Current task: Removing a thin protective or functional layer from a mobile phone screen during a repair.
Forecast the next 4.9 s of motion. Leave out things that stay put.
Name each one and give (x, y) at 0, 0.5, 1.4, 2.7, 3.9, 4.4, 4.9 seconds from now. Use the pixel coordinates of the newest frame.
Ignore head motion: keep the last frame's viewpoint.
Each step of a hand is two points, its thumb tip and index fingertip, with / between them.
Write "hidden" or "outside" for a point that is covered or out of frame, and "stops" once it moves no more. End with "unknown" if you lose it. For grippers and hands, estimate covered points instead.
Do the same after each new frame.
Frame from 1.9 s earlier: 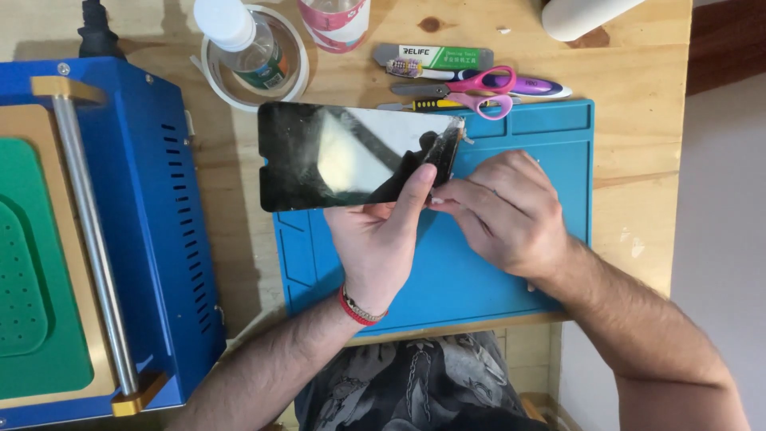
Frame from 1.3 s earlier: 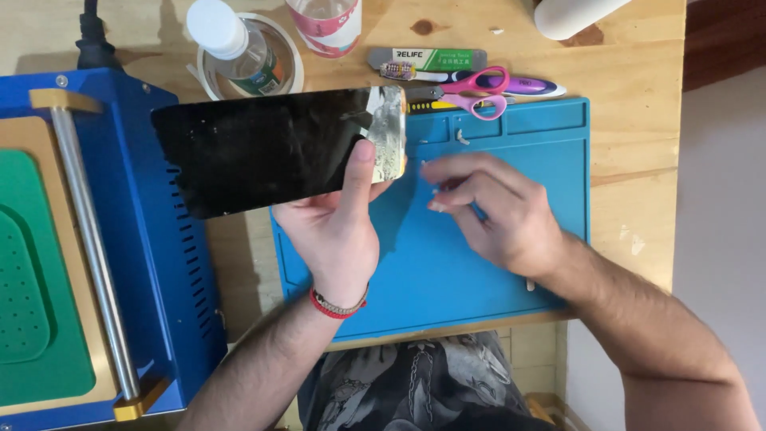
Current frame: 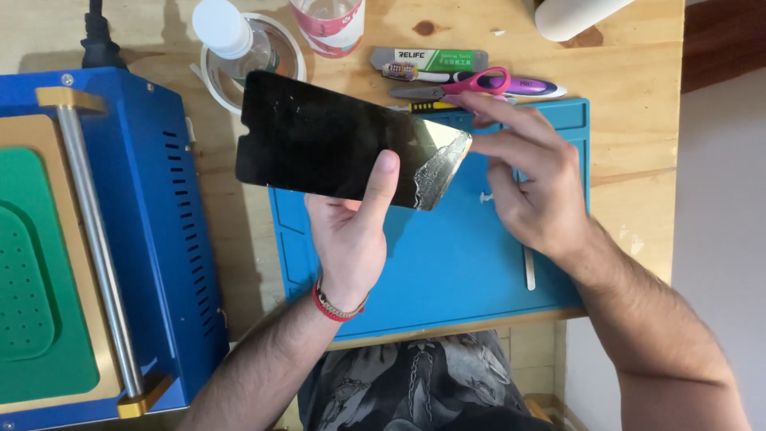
black phone screen panel: (349, 141) (400, 133) (439, 131) (449, 129) (441, 129) (436, 129) (428, 125)
left hand: (394, 161)/(399, 161) (453, 179)/(456, 173) (413, 174)/(431, 174) (421, 176)/(436, 176) (415, 179)/(432, 173) (409, 175)/(423, 171) (409, 170)/(426, 168)
right hand: (505, 155)/(458, 147) (460, 181)/(455, 167) (442, 203)/(434, 158) (448, 199)/(443, 143) (436, 202)/(441, 129) (426, 214)/(430, 141) (416, 237)/(414, 150)

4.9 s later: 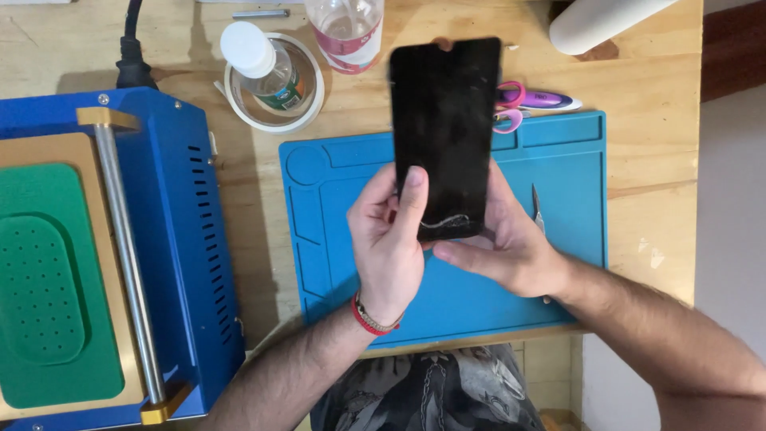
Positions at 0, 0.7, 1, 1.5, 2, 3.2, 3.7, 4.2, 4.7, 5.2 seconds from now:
black phone screen panel: (443, 140) (429, 126) (438, 129) (439, 130) (442, 135) (438, 136) (431, 136) (487, 183) (483, 248) (485, 256)
left hand: (424, 183)/(440, 181) (435, 172)/(437, 194) (443, 178)/(443, 195) (439, 184)/(438, 198) (440, 185)/(442, 191) (443, 190)/(443, 194) (442, 191)/(438, 195) (352, 266)/(399, 151) (486, 218)/(481, 232) (485, 223)/(477, 241)
right hand: (430, 250)/(429, 165) (446, 225)/(419, 186) (449, 217)/(424, 196) (445, 235)/(425, 207) (444, 217)/(422, 203) (448, 235)/(440, 224) (448, 228)/(430, 214) (581, 120)/(555, 112) (476, 213)/(471, 179) (466, 213)/(480, 207)

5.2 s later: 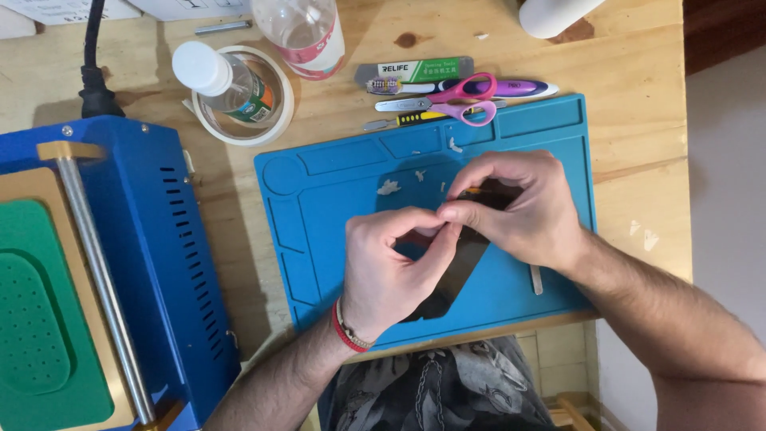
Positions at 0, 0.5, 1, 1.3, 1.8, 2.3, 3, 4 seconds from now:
left hand: (456, 221)/(450, 240) (457, 220)/(459, 232) (463, 222)/(458, 235) (457, 220)/(456, 235) (459, 222)/(458, 235) (445, 213)/(444, 218) (425, 201)/(433, 205) (425, 205)/(435, 211)
right hand: (439, 212)/(453, 204) (447, 177)/(450, 201) (440, 199)/(457, 205) (435, 213)/(453, 203) (457, 162)/(455, 199) (462, 165)/(436, 170) (440, 210)/(441, 216) (461, 205)/(436, 206)

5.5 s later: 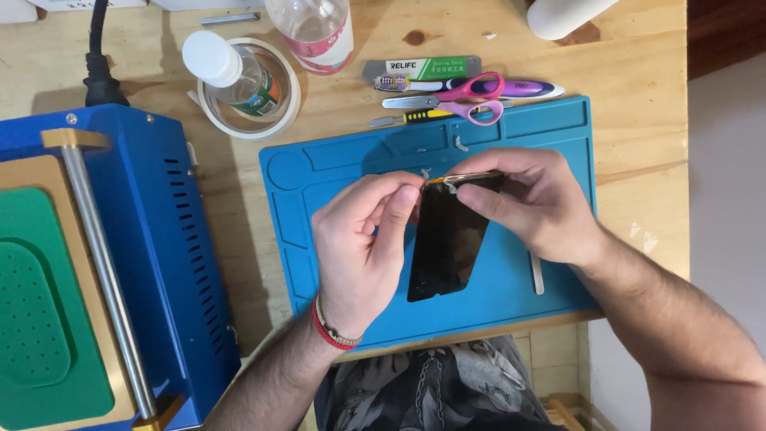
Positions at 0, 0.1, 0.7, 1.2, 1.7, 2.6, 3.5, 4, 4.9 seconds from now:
black phone screen panel: (451, 236) (450, 239) (449, 252) (453, 256) (451, 258) (451, 254) (448, 257) (440, 243) (427, 252)
left hand: (405, 184)/(422, 180) (410, 187)/(423, 181) (429, 205)/(433, 202) (433, 208)/(445, 206) (433, 212)/(446, 210) (433, 210)/(441, 206) (430, 211)/(439, 207) (424, 205)/(422, 183) (441, 205)/(399, 244)
right hand: (467, 188)/(451, 182) (464, 192)/(445, 184) (474, 204)/(449, 198) (459, 221)/(450, 208) (458, 226)/(453, 211) (459, 224)/(449, 203) (460, 213)/(448, 205) (466, 202)/(442, 183) (444, 218)/(464, 232)

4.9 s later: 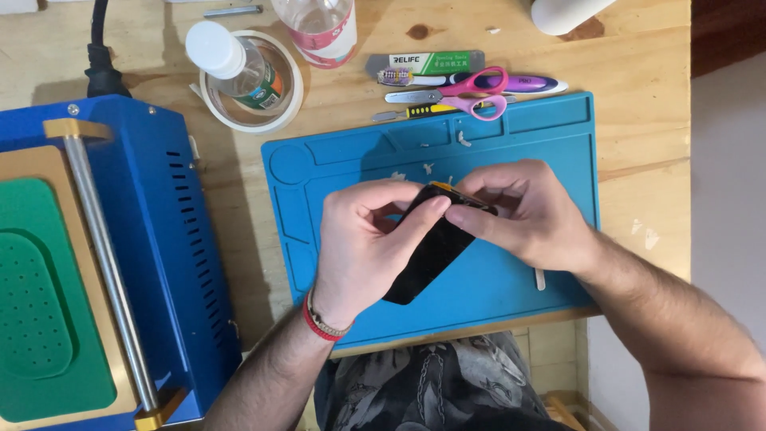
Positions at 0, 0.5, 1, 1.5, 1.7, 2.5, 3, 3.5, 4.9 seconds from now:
black phone screen panel: (431, 245) (429, 241) (424, 240) (426, 241) (421, 246) (424, 245) (428, 244) (426, 248) (424, 228)
left hand: (446, 197)/(404, 236) (437, 195)/(429, 209) (431, 191)/(426, 207) (433, 194)/(426, 213) (430, 194)/(428, 208) (428, 195)/(426, 209) (434, 198)/(432, 204) (436, 200)/(434, 208) (424, 190)/(418, 183)
right hand: (449, 211)/(467, 225) (450, 207)/(441, 210) (457, 205)/(440, 210) (466, 208)/(439, 205) (454, 205)/(443, 213) (470, 207)/(434, 201) (467, 211)/(439, 205) (445, 212)/(451, 231) (474, 188)/(457, 181)

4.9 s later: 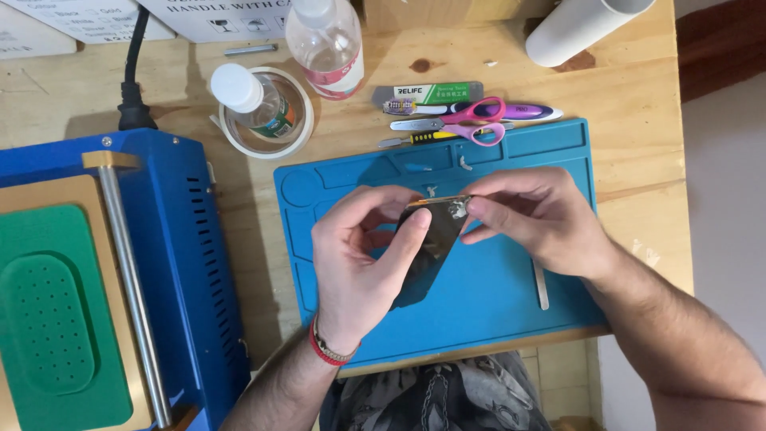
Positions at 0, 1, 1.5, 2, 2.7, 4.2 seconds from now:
black phone screen panel: (426, 249) (418, 276) (418, 274) (419, 278) (417, 277) (415, 273)
left hand: (426, 214)/(420, 206) (439, 219)/(430, 248) (435, 217)/(416, 255) (441, 222)/(426, 255) (437, 220)/(431, 244) (431, 218)/(436, 234)
right hand: (473, 211)/(457, 204) (459, 230)/(451, 242) (458, 229)/(440, 233) (462, 231)/(457, 247) (468, 238)/(441, 235) (469, 232)/(439, 228)

